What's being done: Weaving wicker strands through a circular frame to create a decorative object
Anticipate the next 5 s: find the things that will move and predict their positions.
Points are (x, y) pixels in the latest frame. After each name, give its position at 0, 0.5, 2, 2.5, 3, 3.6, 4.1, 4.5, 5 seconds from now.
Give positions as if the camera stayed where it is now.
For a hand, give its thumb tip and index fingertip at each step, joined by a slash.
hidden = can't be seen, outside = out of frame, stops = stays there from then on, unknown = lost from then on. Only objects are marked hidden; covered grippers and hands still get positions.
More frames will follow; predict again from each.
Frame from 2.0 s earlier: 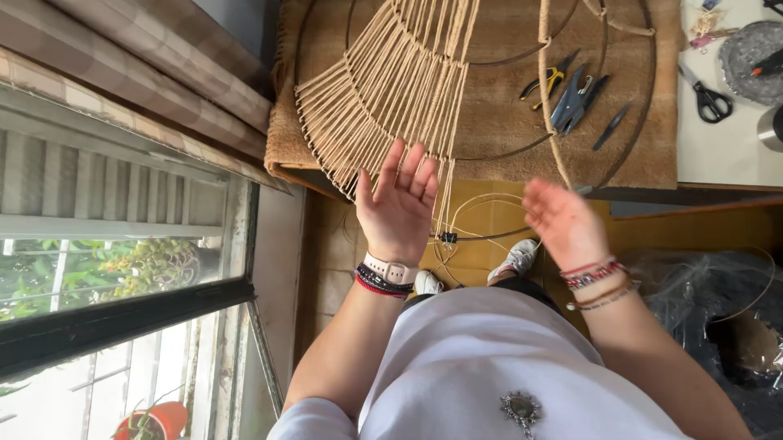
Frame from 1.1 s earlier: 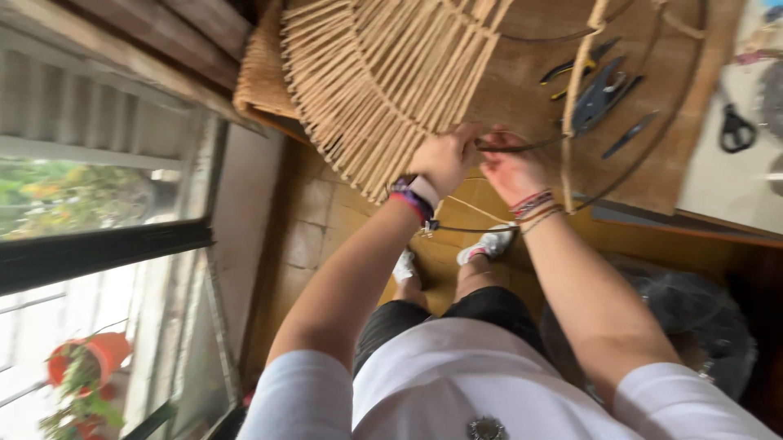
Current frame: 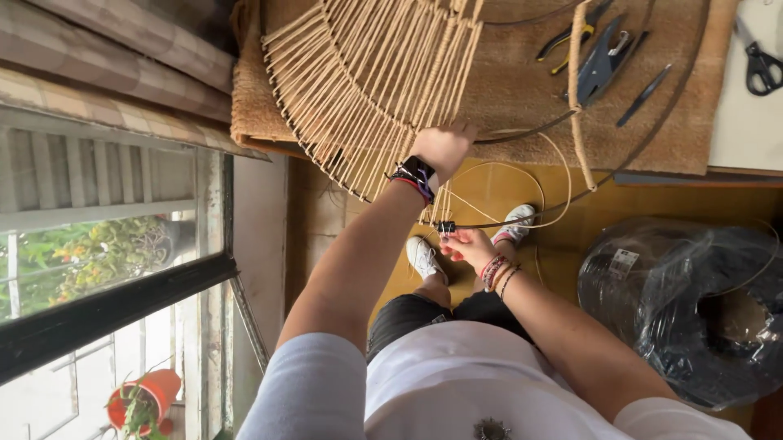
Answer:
black binder clip: (445, 227) (619, 124) (618, 99) stops
long loose wicker strand: (566, 183) (569, 187) (536, 195) (540, 198) (516, 115) (509, 158) (481, 205) (518, 134) (496, 172)
left hand: (465, 136)/(469, 135) (462, 134)/(469, 135) (427, 163)/(442, 150) (460, 134)/(456, 138) (450, 132)/(452, 130) (450, 236)/(448, 244) (460, 227)/(437, 201) (458, 208)/(465, 220) (463, 214)/(453, 225)
right hand: (441, 238)/(442, 236) (604, 134)/(609, 136) (462, 106)/(467, 107) (471, 117)/(469, 111) (483, 157)/(480, 134) (490, 145)/(475, 137) (504, 140)/(493, 157) (478, 272)/(474, 280) (490, 216)/(477, 235)

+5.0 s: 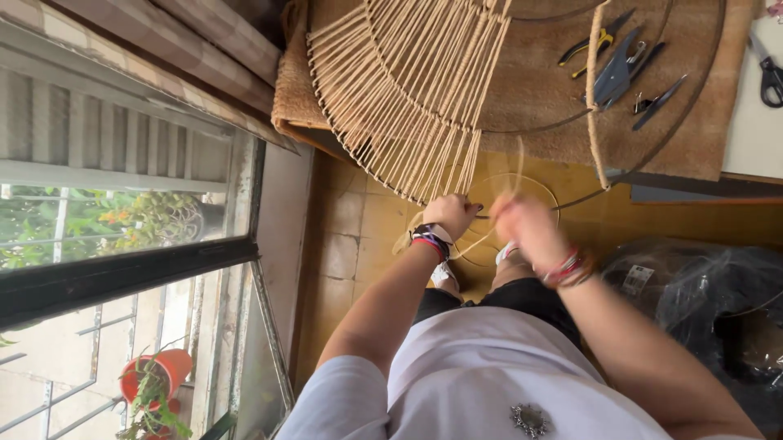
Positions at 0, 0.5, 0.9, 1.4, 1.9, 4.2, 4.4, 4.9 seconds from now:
long loose wicker strand: (519, 165) (542, 87) (522, 145) (519, 143) (504, 154) (523, 159) (513, 167) (504, 187)
right hand: (511, 202)/(498, 219) (555, 152)/(538, 147) (513, 172)/(501, 183) (495, 226)/(497, 235) (488, 238)/(486, 239) (563, 84)/(546, 91) (514, 191)/(503, 195) (508, 232)/(512, 234)

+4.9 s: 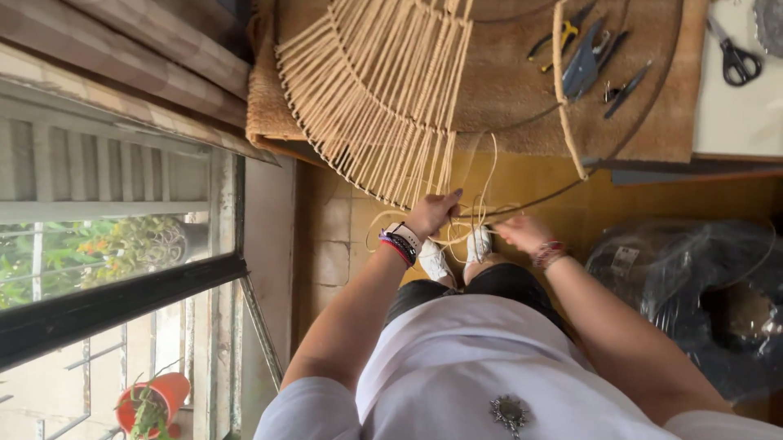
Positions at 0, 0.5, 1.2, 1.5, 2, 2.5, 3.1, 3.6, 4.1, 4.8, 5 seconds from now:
long loose wicker strand: (487, 183) (510, 183) (499, 174) (505, 178) (505, 175) (525, 175) (490, 190) (512, 164) (511, 153) (501, 156) (475, 167)
left hand: (461, 195)/(457, 218) (473, 209)/(488, 201) (465, 203)/(455, 225) (466, 200)/(455, 226) (467, 200)/(454, 226) (455, 197)/(441, 218) (448, 202)/(439, 205) (455, 190)/(471, 212) (463, 202)/(465, 219) (476, 207)/(459, 224) (470, 201)/(475, 209)
right hand: (495, 227)/(499, 229) (508, 215)/(502, 214) (551, 165)/(534, 170) (507, 210)/(513, 203) (526, 171)/(513, 182) (570, 179)/(569, 168) (472, 141)/(467, 150) (483, 257)/(480, 262) (522, 127)/(522, 135) (521, 82)/(505, 94) (493, 191)/(486, 183)

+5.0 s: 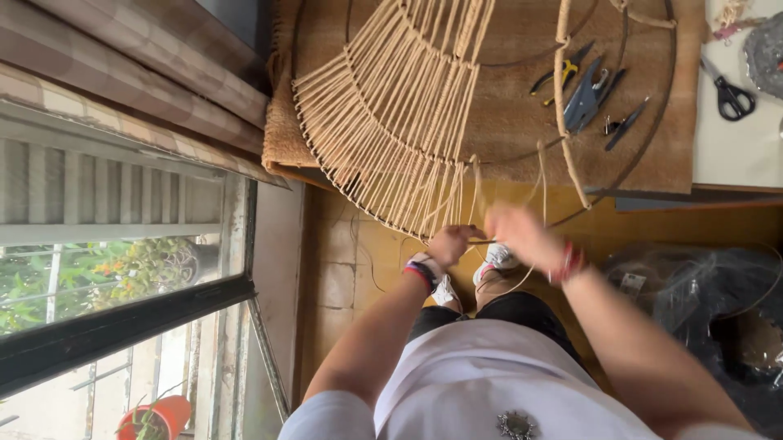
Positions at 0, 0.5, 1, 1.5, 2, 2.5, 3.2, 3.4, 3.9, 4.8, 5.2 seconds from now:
long loose wicker strand: (480, 196) (474, 206) (503, 181) (512, 190) (483, 189) (525, 225) (549, 225) (554, 215) (571, 215) (541, 187) (499, 236)
left hand: (475, 227)/(480, 235) (470, 213)/(468, 238) (457, 222)/(469, 229) (457, 222)/(468, 236) (466, 228)/(467, 220) (468, 230)/(471, 238) (465, 235)/(460, 224) (483, 248)/(458, 217) (484, 216)/(495, 237) (471, 237)/(472, 244) (483, 223)/(485, 248)
right hand: (497, 218)/(491, 210) (484, 155)/(471, 168) (521, 201)/(516, 204) (551, 179)/(515, 192) (484, 224)/(488, 241) (575, 232)/(569, 245) (602, 229)/(582, 230) (602, 234)/(586, 239) (571, 279)/(552, 286) (536, 210)/(520, 211) (494, 250)/(511, 270)

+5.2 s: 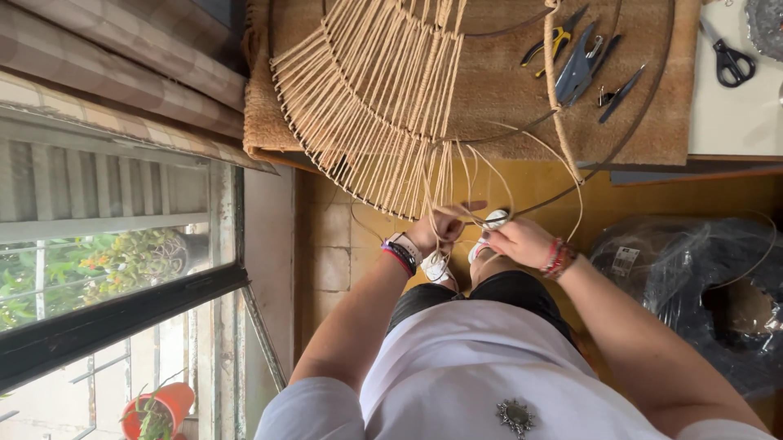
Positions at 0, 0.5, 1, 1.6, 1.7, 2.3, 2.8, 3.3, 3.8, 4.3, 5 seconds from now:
long loose wicker strand: (489, 218) (472, 178) (468, 189) (486, 184) (498, 175) (508, 156) (487, 154) (443, 269) (438, 183) (444, 170) (473, 114)
left hand: (472, 206)/(474, 231) (464, 209)/(474, 211) (463, 226)/(452, 210) (465, 206)/(458, 234) (468, 222)/(450, 237) (462, 226)/(447, 228) (464, 206)/(470, 228) (457, 201)/(449, 223) (420, 172)/(432, 162) (448, 215)/(444, 178) (487, 172)/(472, 157)
right hand: (485, 232)/(503, 252) (507, 262)/(519, 262) (456, 159)/(460, 169) (473, 237)/(458, 217) (487, 195)/(466, 179) (502, 192)/(490, 175) (491, 187)/(482, 163) (492, 259)/(492, 263) (456, 145)/(449, 139) (457, 148)/(449, 144) (456, 77)/(455, 75)

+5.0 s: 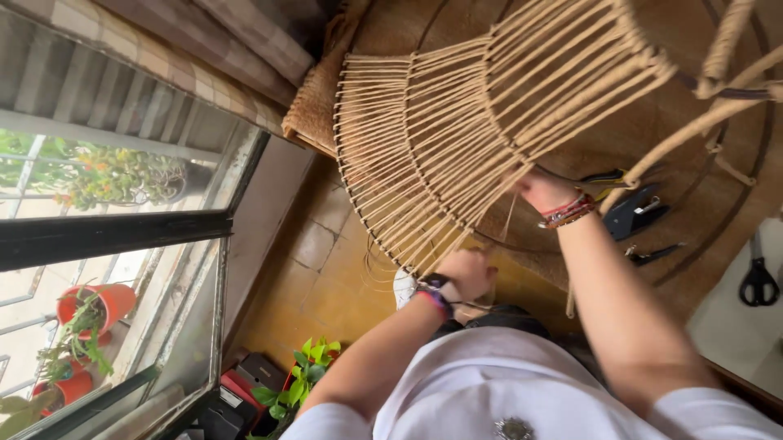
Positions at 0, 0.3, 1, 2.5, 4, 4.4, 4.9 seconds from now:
long loose wicker strand: (510, 214) (484, 252) (523, 211) (514, 226) (539, 226) (535, 229) (573, 198)
left hand: (495, 271)/(489, 247) (528, 182)/(536, 172) (551, 173)/(546, 175) (484, 256)/(482, 272) (484, 258)/(488, 278) (497, 269)/(486, 274) (480, 275)/(463, 263)
right hand: (513, 173)/(512, 172) (553, 128)/(556, 144) (580, 177)/(579, 174) (469, 337)/(465, 346) (468, 321)/(461, 331) (466, 312)/(458, 320) (537, 227)/(539, 214)

